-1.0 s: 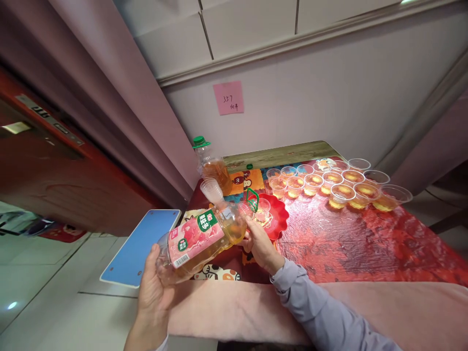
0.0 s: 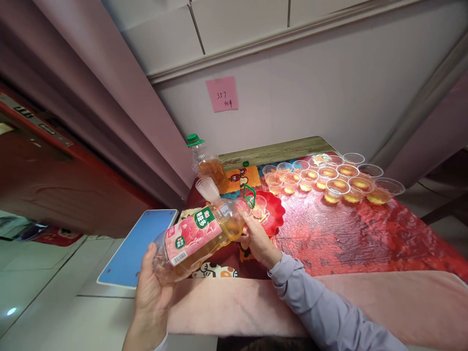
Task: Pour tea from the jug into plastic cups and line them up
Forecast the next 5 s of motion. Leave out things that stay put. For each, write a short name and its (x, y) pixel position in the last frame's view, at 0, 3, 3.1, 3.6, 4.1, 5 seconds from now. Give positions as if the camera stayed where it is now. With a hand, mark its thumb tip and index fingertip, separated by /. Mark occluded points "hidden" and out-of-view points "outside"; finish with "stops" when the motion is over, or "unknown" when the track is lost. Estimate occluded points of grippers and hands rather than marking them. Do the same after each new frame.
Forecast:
left hand: (159, 245)/(167, 233) (160, 241)/(169, 234) (159, 242)/(169, 234) (159, 241)/(171, 234) (162, 244)/(179, 234) (199, 259)/(183, 234)
right hand: (242, 211)/(233, 216) (243, 211)/(234, 215) (242, 211)/(234, 215) (241, 211)/(235, 217) (242, 210)/(236, 211) (211, 215)/(217, 205)

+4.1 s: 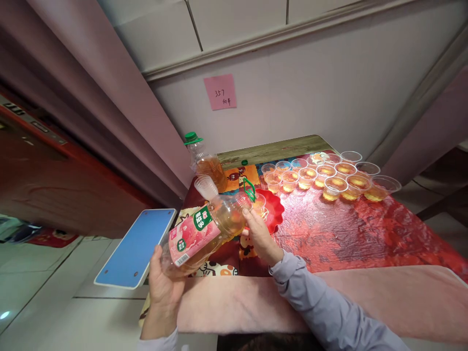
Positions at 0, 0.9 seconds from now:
left hand: (162, 243)/(178, 233) (199, 258)/(182, 233)
right hand: (242, 208)/(236, 210) (211, 213)/(217, 203)

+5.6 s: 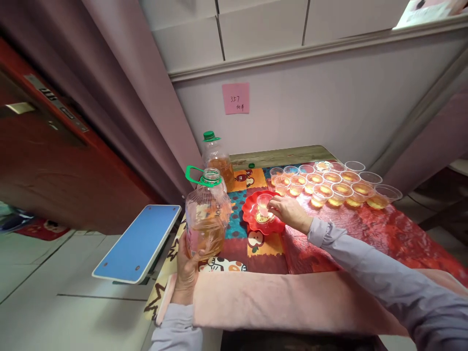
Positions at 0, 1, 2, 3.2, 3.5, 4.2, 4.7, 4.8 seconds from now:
clear tea jug with pink label: hidden (213, 217) (221, 220) (212, 227) (214, 225) stops
right hand: (269, 209)/(268, 210) (257, 200)/(264, 180) unknown

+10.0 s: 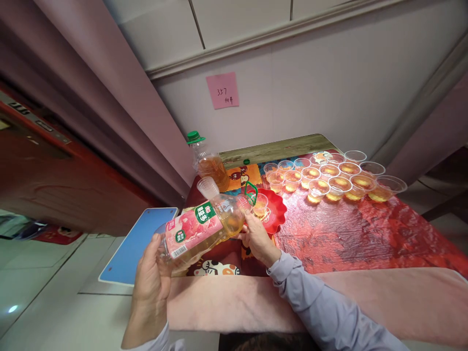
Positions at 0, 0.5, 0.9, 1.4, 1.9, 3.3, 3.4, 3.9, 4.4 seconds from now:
clear plastic cup: (260, 205) (260, 205) (260, 205) (260, 205) (259, 206) (299, 191) stops
left hand: (162, 233)/(171, 230) (171, 237)/(180, 229) (179, 241)/(182, 230) (203, 253)/(181, 234) stops
right hand: (244, 209)/(234, 212) (240, 209)/(236, 208) (222, 215)/(226, 215) (214, 215)/(217, 201) (253, 211)/(261, 191) (293, 194)/(301, 185) (293, 194)/(301, 185) (290, 194)/(300, 180) (281, 211)/(280, 206)

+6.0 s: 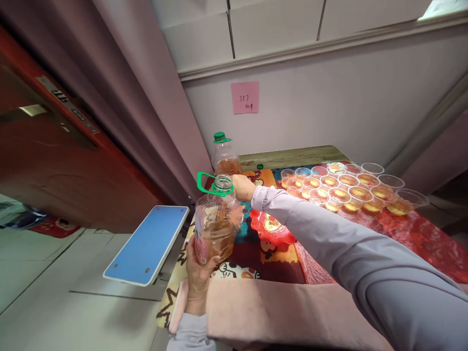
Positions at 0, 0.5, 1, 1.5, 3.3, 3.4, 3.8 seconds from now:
clear tea jug with pink label: (216, 224) (218, 220) (219, 218) (221, 218) (237, 228) (228, 230) (222, 236)
clear plastic cup: hidden (243, 168) (276, 217) (277, 217) (288, 216) stops
right hand: (224, 190)/(224, 189) (247, 169)/(244, 171) (282, 219)/(279, 218) (274, 222)/(279, 198) (249, 242)/(256, 200) (252, 240)/(256, 203) (265, 223)/(255, 213)

